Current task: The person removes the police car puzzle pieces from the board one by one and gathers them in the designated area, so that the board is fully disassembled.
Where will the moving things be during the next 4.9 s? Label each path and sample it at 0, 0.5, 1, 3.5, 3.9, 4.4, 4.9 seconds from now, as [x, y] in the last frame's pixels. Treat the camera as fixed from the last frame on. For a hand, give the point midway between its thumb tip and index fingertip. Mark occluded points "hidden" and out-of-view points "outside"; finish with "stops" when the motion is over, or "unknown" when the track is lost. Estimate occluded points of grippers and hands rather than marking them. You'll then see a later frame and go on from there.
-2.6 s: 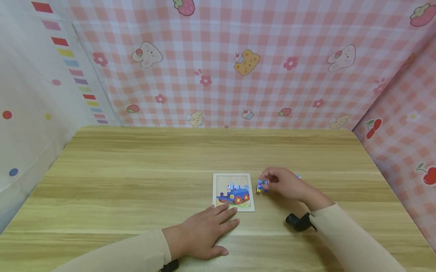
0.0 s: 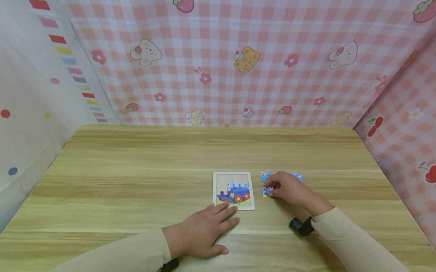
blue and white puzzle piece with yellow tab: [232, 189] [232, 189] [232, 189] [232, 188] [232, 186] [244, 178] [265, 174]
right hand: [262, 190] [263, 186] [252, 179] [229, 183] [229, 179] [242, 171] [261, 167]

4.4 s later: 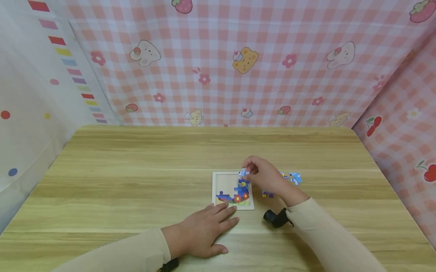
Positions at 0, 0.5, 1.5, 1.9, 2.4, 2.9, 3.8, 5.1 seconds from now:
blue and white puzzle piece with yellow tab: [243, 178] [264, 174] [280, 185] [284, 189] [285, 191] [283, 191] [284, 192] hidden
right hand: [241, 170] [260, 167] [275, 178] [278, 182] [278, 186] [277, 186] [276, 185] [252, 179]

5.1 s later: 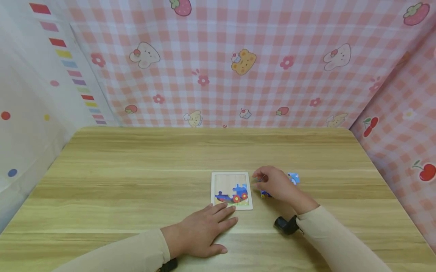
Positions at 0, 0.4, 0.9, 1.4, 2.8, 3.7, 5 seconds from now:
blue edge puzzle piece: [240, 189] [240, 189] [240, 188] [239, 188] [240, 188] [248, 180] [287, 180]
right hand: [251, 179] [242, 181] [238, 185] [237, 186] [238, 185] [247, 175] [281, 174]

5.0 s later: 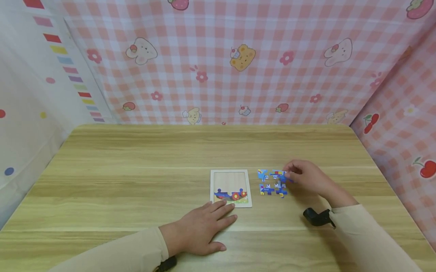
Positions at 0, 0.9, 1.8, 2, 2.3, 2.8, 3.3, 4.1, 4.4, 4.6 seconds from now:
blue edge puzzle piece: [286, 178] [296, 187] [296, 189] stops
right hand: [280, 172] [289, 182] [290, 186] [289, 186] [289, 186] [290, 186] [290, 184] [268, 176] [259, 176] [252, 175]

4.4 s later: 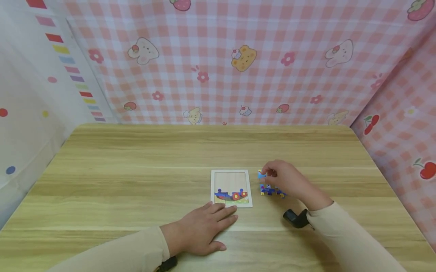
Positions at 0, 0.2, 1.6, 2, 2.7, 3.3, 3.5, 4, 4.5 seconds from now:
yellow and blue corner puzzle piece: [219, 196] [219, 196] [219, 196] [219, 197] [220, 197] [219, 196] [220, 196] [225, 191] [236, 187]
right hand: [259, 176] [253, 175] [219, 188] [218, 191] [218, 190] [218, 191] [218, 191] [224, 184] [234, 181]

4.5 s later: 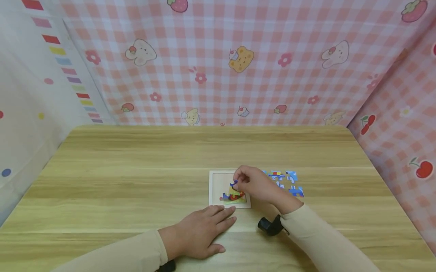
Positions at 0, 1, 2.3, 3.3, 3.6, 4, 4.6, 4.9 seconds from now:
yellow and blue corner puzzle piece: [234, 188] [255, 195] [266, 206] stops
right hand: [232, 182] [251, 188] [262, 199] [261, 202] [260, 202] [257, 194] [237, 187] [229, 190]

